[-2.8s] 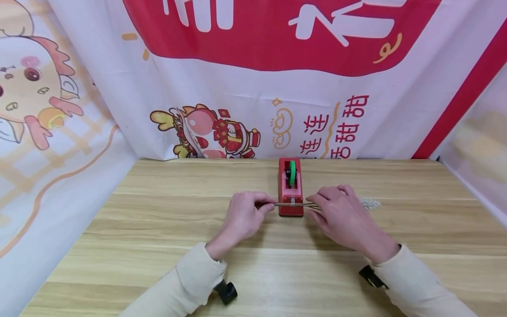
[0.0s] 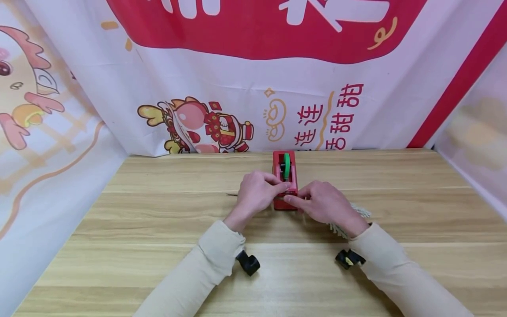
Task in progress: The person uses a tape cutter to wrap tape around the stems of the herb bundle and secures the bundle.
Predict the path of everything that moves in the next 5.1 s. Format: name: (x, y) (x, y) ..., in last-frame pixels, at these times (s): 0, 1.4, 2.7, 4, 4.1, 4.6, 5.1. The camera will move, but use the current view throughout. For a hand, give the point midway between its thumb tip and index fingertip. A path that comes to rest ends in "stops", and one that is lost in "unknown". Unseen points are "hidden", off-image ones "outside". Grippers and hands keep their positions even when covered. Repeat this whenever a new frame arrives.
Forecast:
dried herb bundle: (307, 204) (312, 201) (326, 196) (311, 197) (310, 196) (311, 197) (316, 212)
left hand: (284, 187) (275, 184) (287, 190) (271, 195) (268, 195) (266, 199) (257, 218)
right hand: (288, 207) (292, 202) (292, 197) (307, 201) (312, 200) (317, 202) (328, 215)

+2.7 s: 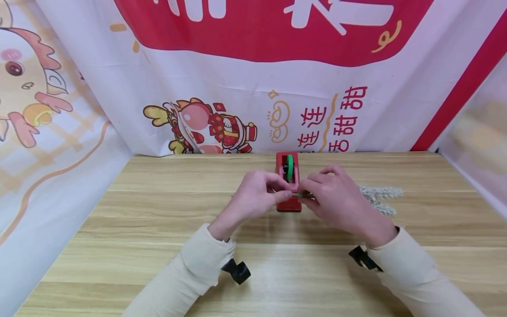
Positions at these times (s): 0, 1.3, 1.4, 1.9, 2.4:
dried herb bundle: (329, 197) (314, 198) (313, 198) (313, 198) (319, 214)
left hand: (290, 191) (274, 196) (271, 196) (269, 200) (259, 218)
right hand: (295, 198) (310, 203) (314, 202) (320, 203) (331, 217)

